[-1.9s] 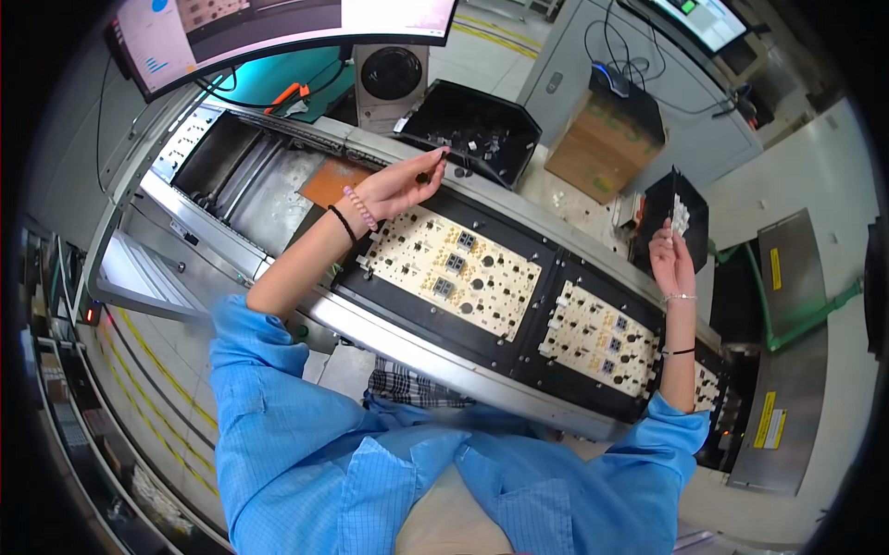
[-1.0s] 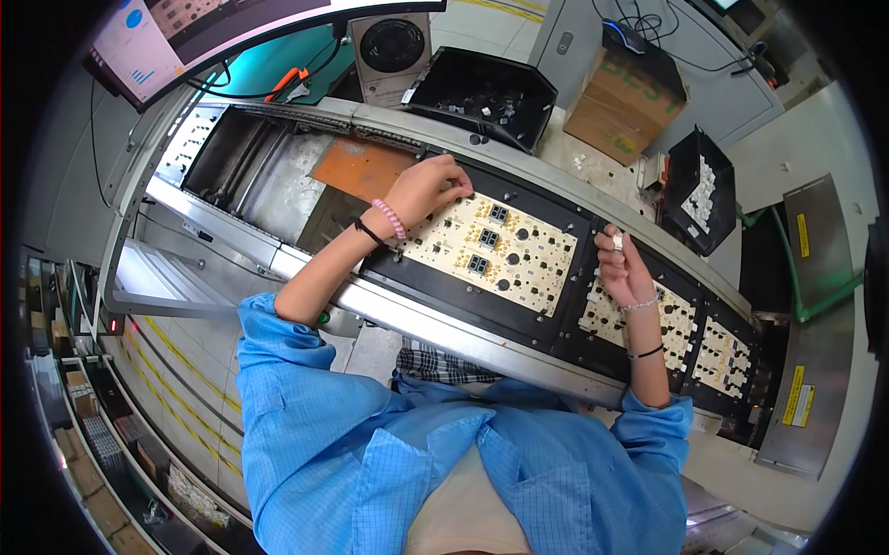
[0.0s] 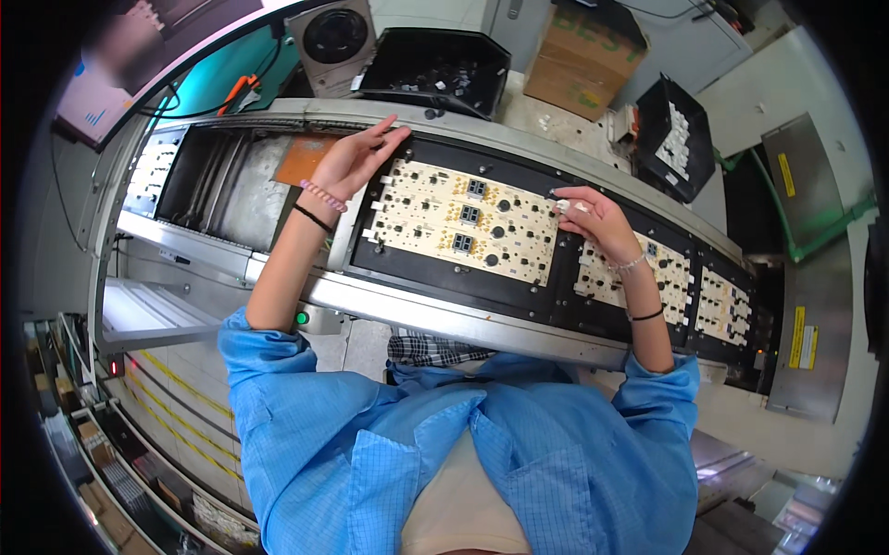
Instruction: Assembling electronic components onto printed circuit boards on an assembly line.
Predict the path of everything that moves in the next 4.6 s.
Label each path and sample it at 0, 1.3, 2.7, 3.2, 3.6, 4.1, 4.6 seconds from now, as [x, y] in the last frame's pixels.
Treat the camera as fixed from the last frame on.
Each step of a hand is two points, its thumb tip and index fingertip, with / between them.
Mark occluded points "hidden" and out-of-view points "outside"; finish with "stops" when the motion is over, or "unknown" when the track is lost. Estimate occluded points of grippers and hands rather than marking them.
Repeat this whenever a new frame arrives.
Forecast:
white plastic connector: [563, 205] [576, 222] [620, 237] stops
white plastic connector: [581, 207] hidden [625, 204] [631, 212] [629, 219] [597, 254] [609, 255]
small black component: hidden [400, 122] [466, 177] [497, 192] [519, 183] stops
left hand: [381, 136]/[397, 119] [393, 123]/[411, 112] [453, 190]/[453, 188] [475, 206]/[481, 203] [468, 193]/[478, 190] [410, 137]/[416, 118] [420, 127]/[431, 123]
right hand: [568, 207]/[557, 193] [573, 247]/[575, 226] [634, 197]/[622, 182] [642, 207]/[619, 201] [639, 211]/[617, 197] [602, 259]/[607, 249] [610, 260]/[616, 252]

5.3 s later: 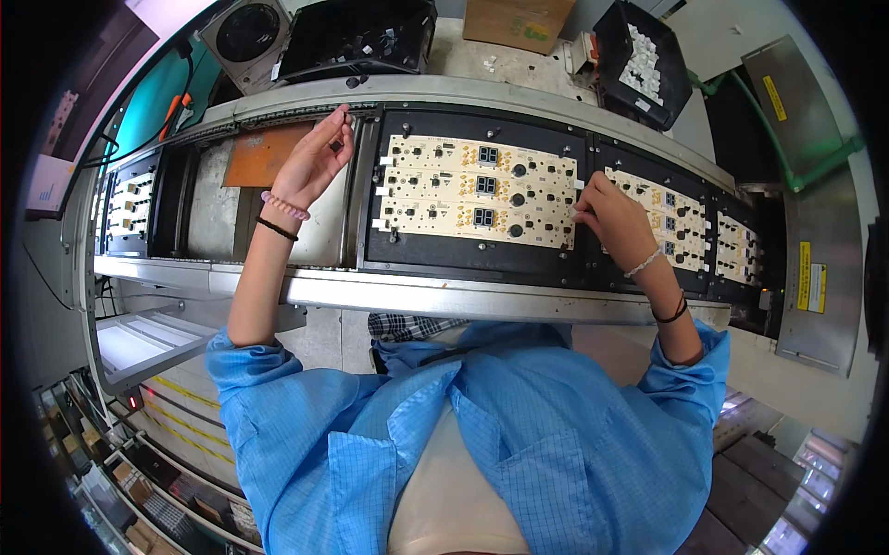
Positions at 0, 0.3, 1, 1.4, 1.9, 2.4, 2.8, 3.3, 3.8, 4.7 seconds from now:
white plastic connector: [576, 212] [652, 240] stops
white plastic connector: hidden hidden hidden hidden [601, 189] [604, 189] [598, 192] [611, 210] [632, 245] [626, 250]
small black component: hidden hidden [457, 207] [462, 197] [477, 196] [487, 195] [492, 196] [529, 193] stops
left hand: [333, 118]/[350, 107] [333, 131]/[342, 118] [445, 208]/[447, 205] [449, 213]/[452, 208] [466, 211]/[464, 206] [475, 210]/[475, 204] [481, 213]/[481, 207] [476, 208]/[481, 199] [423, 241]/[436, 232] [412, 233]/[422, 220]
right hand: [578, 216]/[587, 208] [598, 211]/[598, 204] [614, 160]/[595, 155] [612, 177]/[602, 180] [601, 192]/[591, 183] [603, 193]/[592, 186] [597, 196]/[587, 187] [610, 218]/[610, 206] [631, 246]/[637, 238] [628, 255]/[633, 248]

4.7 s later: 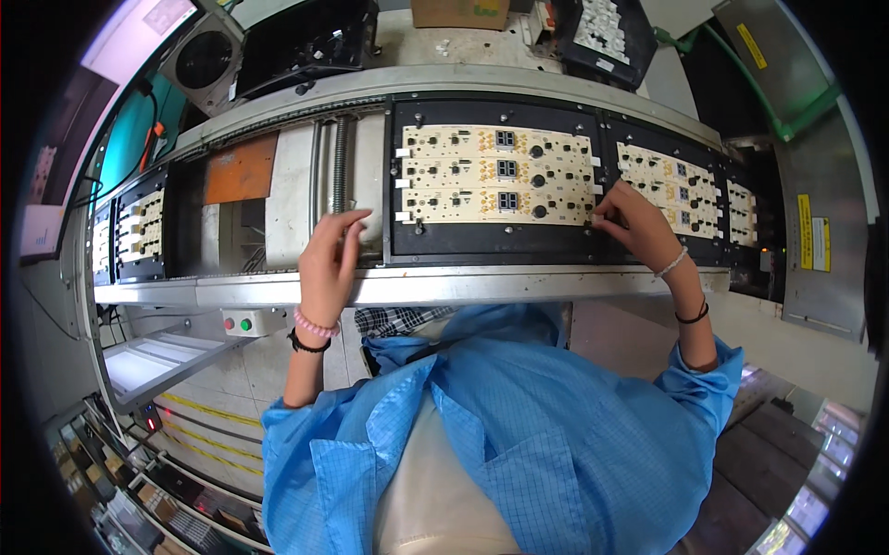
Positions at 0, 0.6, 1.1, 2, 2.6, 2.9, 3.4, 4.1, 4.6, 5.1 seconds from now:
left hand: [356, 227]/[365, 212] [406, 186]/[398, 156] [423, 222]/[419, 184] [439, 241]/[434, 205] [393, 267]/[406, 244] [397, 266]/[407, 244] [394, 267]/[407, 250] [383, 254]/[397, 243] [382, 238]/[402, 232] [357, 296]/[375, 283]
right hand: [602, 223]/[606, 214] [598, 195]/[591, 163] [619, 219]/[611, 188] [637, 231]/[618, 210] [562, 238]/[548, 209] [563, 221]/[552, 195] [567, 170]/[555, 152] [434, 340]/[405, 337] [442, 344]/[440, 340] [451, 367]/[442, 361]

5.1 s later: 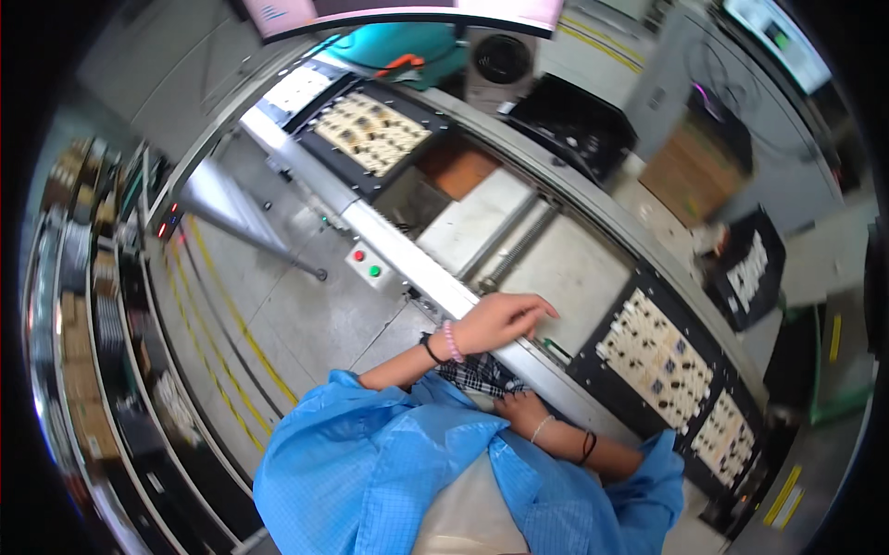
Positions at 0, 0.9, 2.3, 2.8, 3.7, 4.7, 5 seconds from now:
left hand: [541, 313]/[551, 316] [524, 314]/[543, 312] [518, 305]/[543, 304] [525, 311]/[546, 307] [530, 314]/[550, 310] stops

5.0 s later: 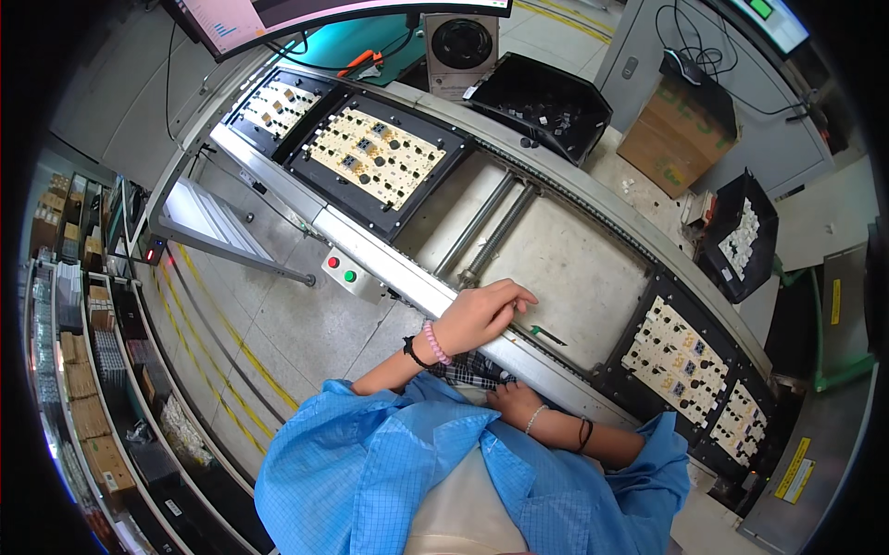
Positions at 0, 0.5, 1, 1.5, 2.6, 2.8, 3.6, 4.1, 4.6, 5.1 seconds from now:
left hand: [511, 307]/[531, 300] [512, 304]/[533, 299] [514, 299]/[534, 295] [515, 299]/[537, 295] [513, 294]/[537, 292] [488, 268]/[507, 255] [467, 241]/[472, 233] [551, 298]/[559, 296] [494, 227]/[503, 206] [435, 220]/[437, 201]
right hand: [493, 407]/[490, 396] [494, 404]/[490, 394] [496, 402]/[493, 392] [497, 400]/[492, 390] [501, 399]/[497, 392] [496, 399]/[493, 391] [498, 397]/[499, 392] [501, 394]/[500, 389] [627, 297]/[612, 282] [747, 205]/[759, 202]

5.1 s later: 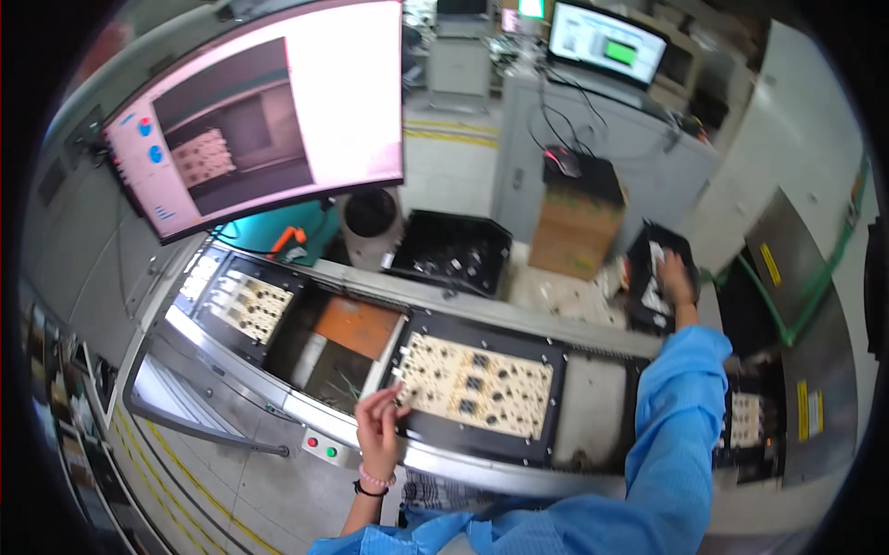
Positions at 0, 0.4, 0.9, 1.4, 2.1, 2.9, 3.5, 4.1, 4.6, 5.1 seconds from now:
handful of white connectors: hidden [662, 259] [651, 273] [660, 279] [712, 364] [706, 385] [700, 387] [706, 377] [698, 385] [610, 380]
left hand: [389, 408]/[387, 393] [401, 414]/[403, 406] [391, 434]/[395, 425] [384, 455]/[387, 443] [447, 413]/[444, 407] [507, 354]/[508, 349] [469, 282]/[456, 279] [480, 255]/[473, 263] [473, 242]/[483, 245] [475, 237]/[483, 238]
right hand: [657, 257]/[666, 247] [653, 269]/[660, 265] [652, 266]/[653, 271] [667, 269]/[659, 264] [718, 360]/[709, 356] [712, 384]/[703, 379] [704, 388]/[696, 383] [712, 378]/[705, 369] [703, 384]/[692, 377] [614, 381]/[613, 373]

